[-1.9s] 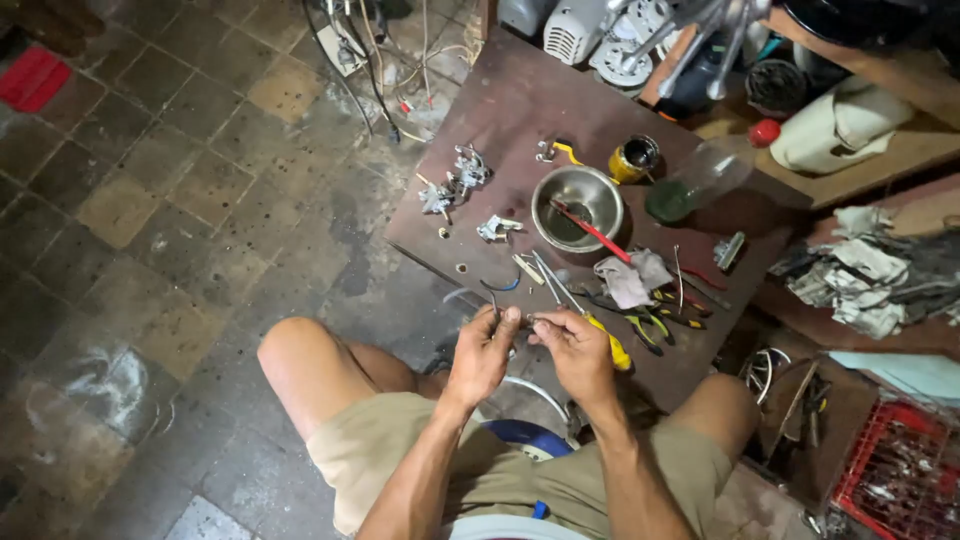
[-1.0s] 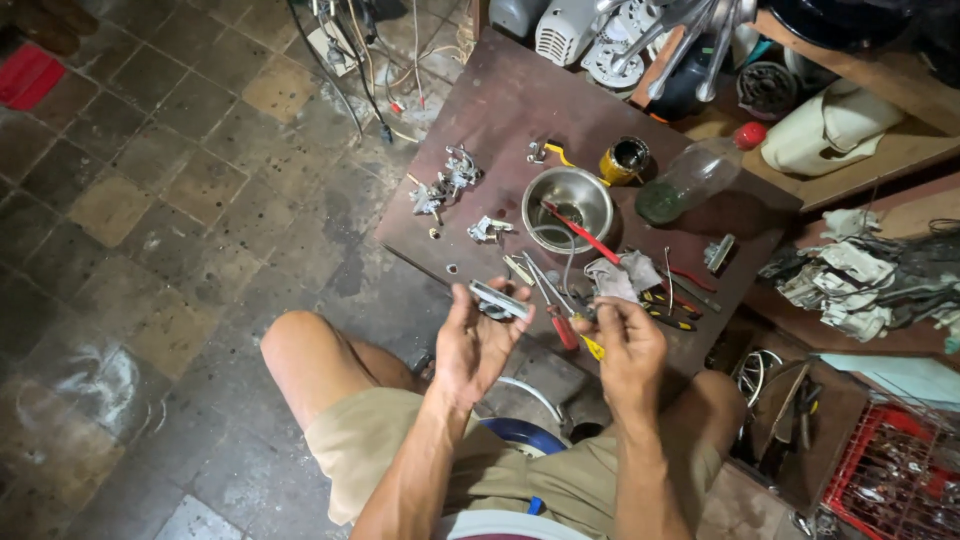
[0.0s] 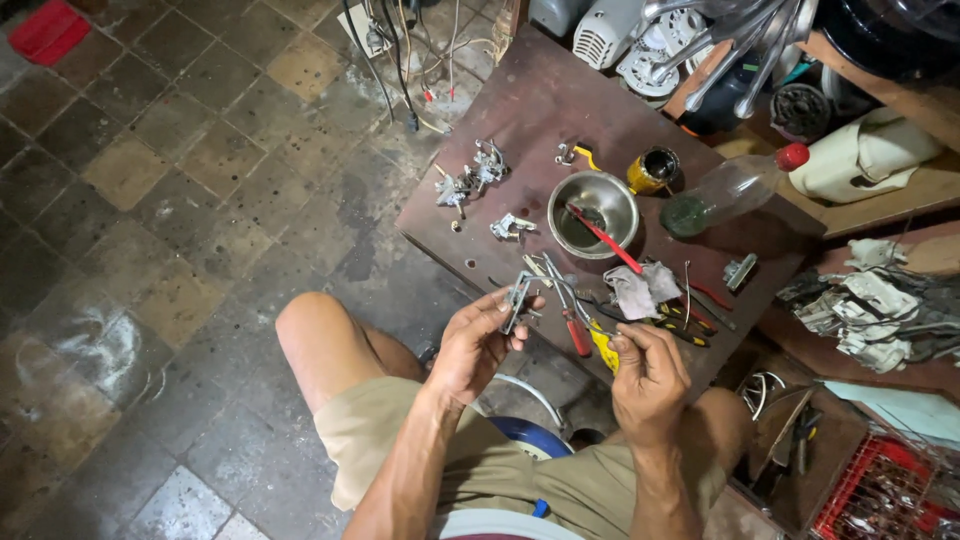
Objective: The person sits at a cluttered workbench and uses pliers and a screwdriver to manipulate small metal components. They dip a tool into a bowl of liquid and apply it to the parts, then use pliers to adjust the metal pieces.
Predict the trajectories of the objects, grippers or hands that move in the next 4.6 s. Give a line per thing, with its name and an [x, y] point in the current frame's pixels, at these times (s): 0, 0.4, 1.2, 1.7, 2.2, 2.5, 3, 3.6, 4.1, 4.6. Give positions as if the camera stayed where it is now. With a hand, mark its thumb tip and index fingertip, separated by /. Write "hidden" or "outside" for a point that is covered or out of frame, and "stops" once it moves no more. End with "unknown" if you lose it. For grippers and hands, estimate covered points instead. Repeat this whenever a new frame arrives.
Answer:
small metal bracket assembly with wire: [518, 301] [526, 311] [563, 340] [571, 344] [572, 350] [575, 353] [560, 354] [555, 357] [532, 341] [485, 313]
left hand: [510, 308]/[528, 289] [529, 333]/[512, 298] [552, 331]/[572, 334] [567, 336]/[582, 334] [562, 339]/[578, 338] [556, 343]/[580, 343] [557, 346]/[569, 346] [557, 353]/[560, 351] [553, 342]/[550, 336] [486, 310]/[486, 312]
right hand: [623, 333]/[620, 329] [615, 333]/[611, 327] [586, 339]/[584, 335] [587, 347]/[591, 324] [584, 348]/[597, 335] [596, 357]/[597, 344] [576, 358]/[576, 352] [567, 362]/[561, 355] [557, 350]/[557, 343] [651, 295]/[660, 291]

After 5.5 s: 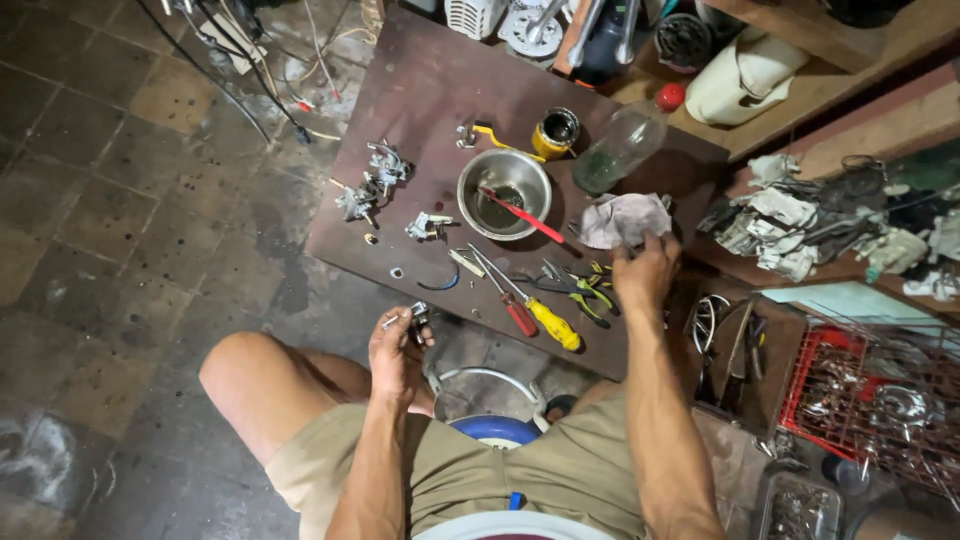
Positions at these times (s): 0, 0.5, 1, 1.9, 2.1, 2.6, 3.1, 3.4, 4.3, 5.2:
red toothbrush: [523, 214] [539, 198] [501, 212] [481, 224] stops
right hand: [618, 247]/[643, 234] [563, 224]/[571, 211] [537, 237]/[545, 226] [497, 190]/[496, 182] [501, 190]/[502, 180] [503, 187]/[508, 192] [511, 192]/[508, 184] [508, 175]/[508, 163] [516, 218]/[512, 207] [486, 240]/[486, 226]

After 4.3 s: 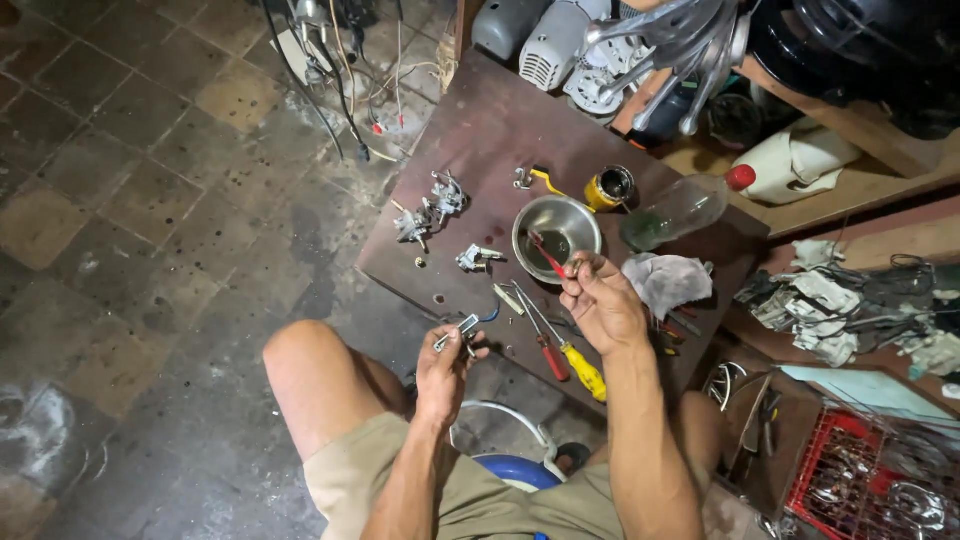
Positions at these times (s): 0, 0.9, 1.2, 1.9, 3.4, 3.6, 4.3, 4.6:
small metal bracket assembly with wire: [459, 332] [473, 338] [484, 341] [487, 344] [477, 346] [484, 342] stops
left hand: [454, 331]/[456, 328] [465, 340]/[463, 326] [479, 350]/[471, 328] [486, 351]/[481, 327] [474, 343]/[471, 326] [478, 341]/[476, 323] [466, 340]/[468, 322] [469, 341]/[471, 323]
right hand: [581, 267]/[577, 255] [547, 283]/[548, 269] [496, 346]/[493, 329] [510, 337]/[504, 323] [652, 294]/[664, 283] [628, 254]/[646, 235] [631, 212]/[633, 212] [638, 208]/[642, 207]

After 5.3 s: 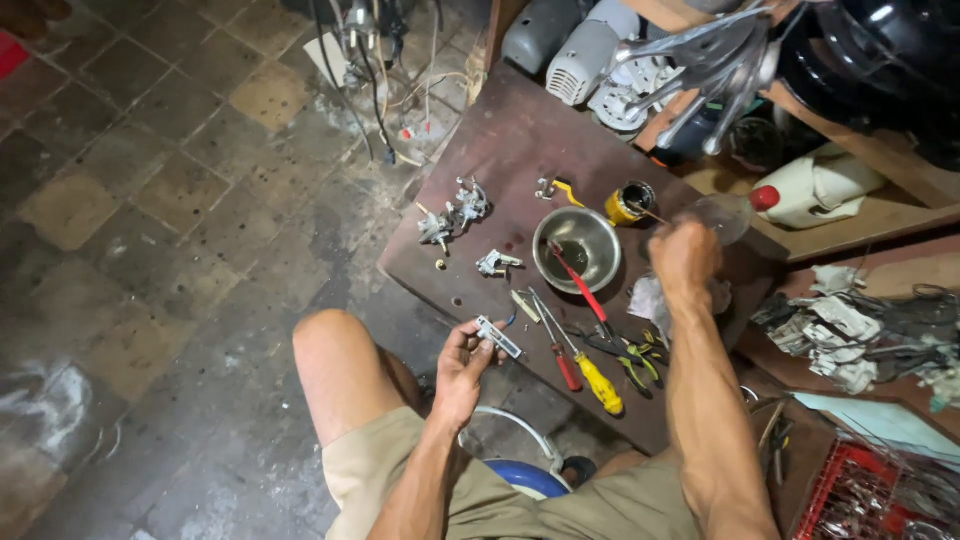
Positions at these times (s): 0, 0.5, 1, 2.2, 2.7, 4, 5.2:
small metal bracket assembly with wire: [498, 337] [494, 335] [493, 335] [496, 321] [508, 307] [500, 306] [532, 307]
pale pink rag: [651, 300] [651, 300] [651, 300] [678, 290] [680, 290] [664, 295] [664, 295]
thin wooden stick: [654, 216] [556, 330] [548, 344] [650, 220] stops
left hand: [487, 343]/[485, 322] [486, 342]/[482, 320] [485, 342]/[480, 320] [514, 332]/[491, 306] [506, 312]/[494, 301] [498, 321]/[481, 308] [524, 323]/[521, 308]
right hand: [667, 231]/[671, 228] [609, 347]/[603, 341] [593, 353]/[588, 348] [664, 296]/[675, 290] [665, 308]/[695, 304] [535, 332]/[535, 332] [573, 376]/[576, 376]

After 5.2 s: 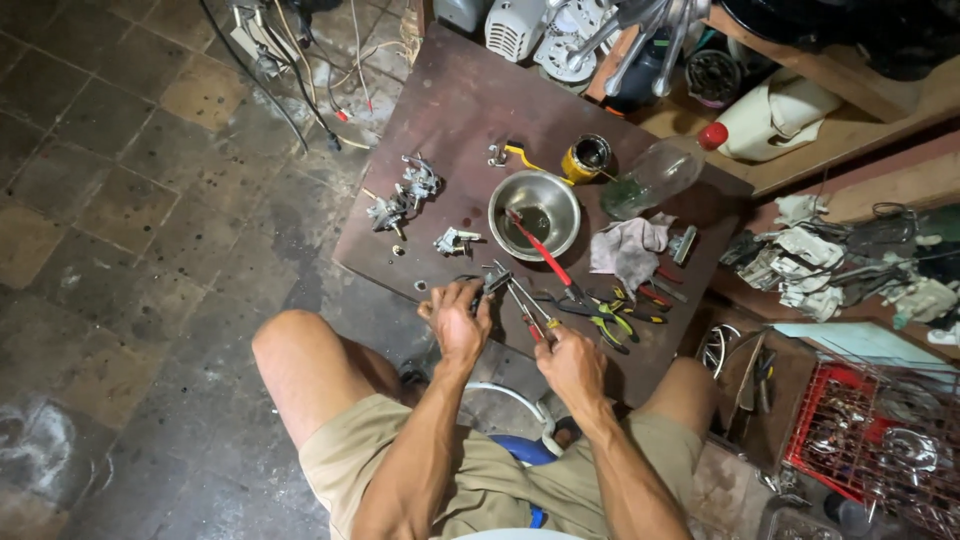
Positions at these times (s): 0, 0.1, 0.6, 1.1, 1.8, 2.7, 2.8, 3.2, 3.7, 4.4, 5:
green-handled pliers: [605, 315] [605, 315] [605, 315] [606, 312] [646, 342] [574, 381] [574, 383] [570, 388] [568, 409] [566, 420] [563, 417]
white ceramic igniter piece: hidden hidden hidden [521, 327] [528, 328] [506, 353] [507, 352] [509, 359] [521, 371] stops
left hand: [488, 298]/[483, 283] [489, 300]/[481, 284] [488, 302]/[481, 286] [510, 336]/[507, 329] [520, 340]/[519, 333] [533, 354]/[520, 354] [532, 353]/[519, 353] [537, 357]/[528, 362] [534, 368]/[527, 372] [539, 376]/[527, 381] [532, 374]/[521, 380]
right hand: [543, 344]/[547, 344] [549, 343]/[552, 343] [559, 341]/[556, 335] [603, 341]/[623, 321] [632, 355]/[653, 370] [567, 406]/[556, 396] [566, 406]/[557, 390] [562, 410]/[555, 396] [560, 424]/[544, 415] [554, 435]/[540, 439] [556, 436]/[530, 420]

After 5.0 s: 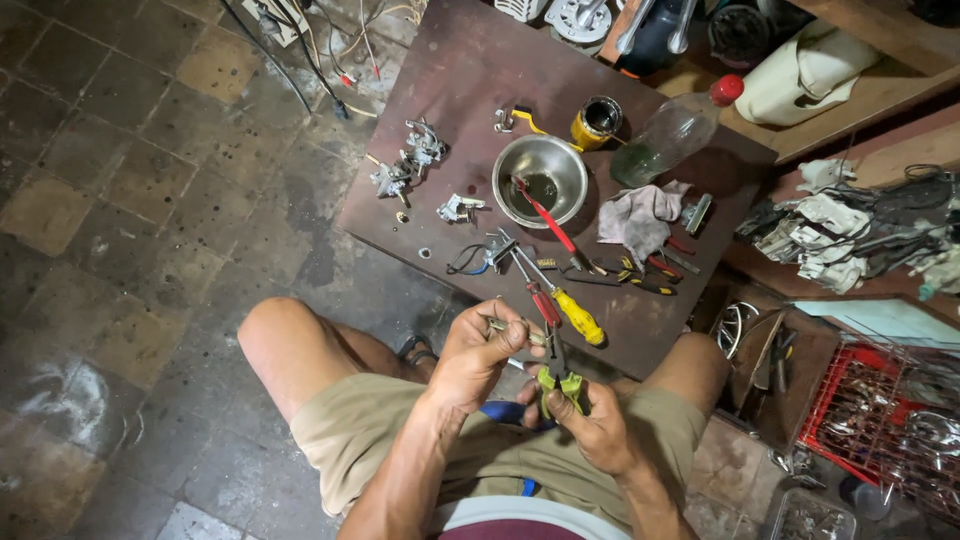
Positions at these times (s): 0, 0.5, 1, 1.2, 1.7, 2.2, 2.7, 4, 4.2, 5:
green-handled pliers: [561, 380] [562, 387] [565, 387] [565, 385] [563, 387] [562, 387] [568, 376] [605, 367] [606, 367] [542, 378]
white ceramic igniter piece: [519, 333] [522, 338] [521, 335] [525, 336] [519, 342] [521, 343] [530, 315] [498, 342] [497, 321] [484, 315]
left hand: [526, 331]/[517, 338] [533, 335]/[520, 338] [534, 331]/[522, 335] [535, 331]/[523, 332] [528, 337]/[515, 344] [531, 339]/[521, 345] [555, 329]/[549, 314] [528, 344]/[523, 359] [525, 327]/[526, 325] [462, 293]/[483, 303]
right hand: [551, 395]/[528, 381] [546, 400]/[531, 407] [552, 400]/[531, 385] [552, 398]/[533, 397] [551, 404]/[529, 371] [551, 402]/[529, 392] [549, 388]/[542, 366] [630, 381]/[594, 323] [622, 390]/[594, 332] [537, 391]/[545, 379]

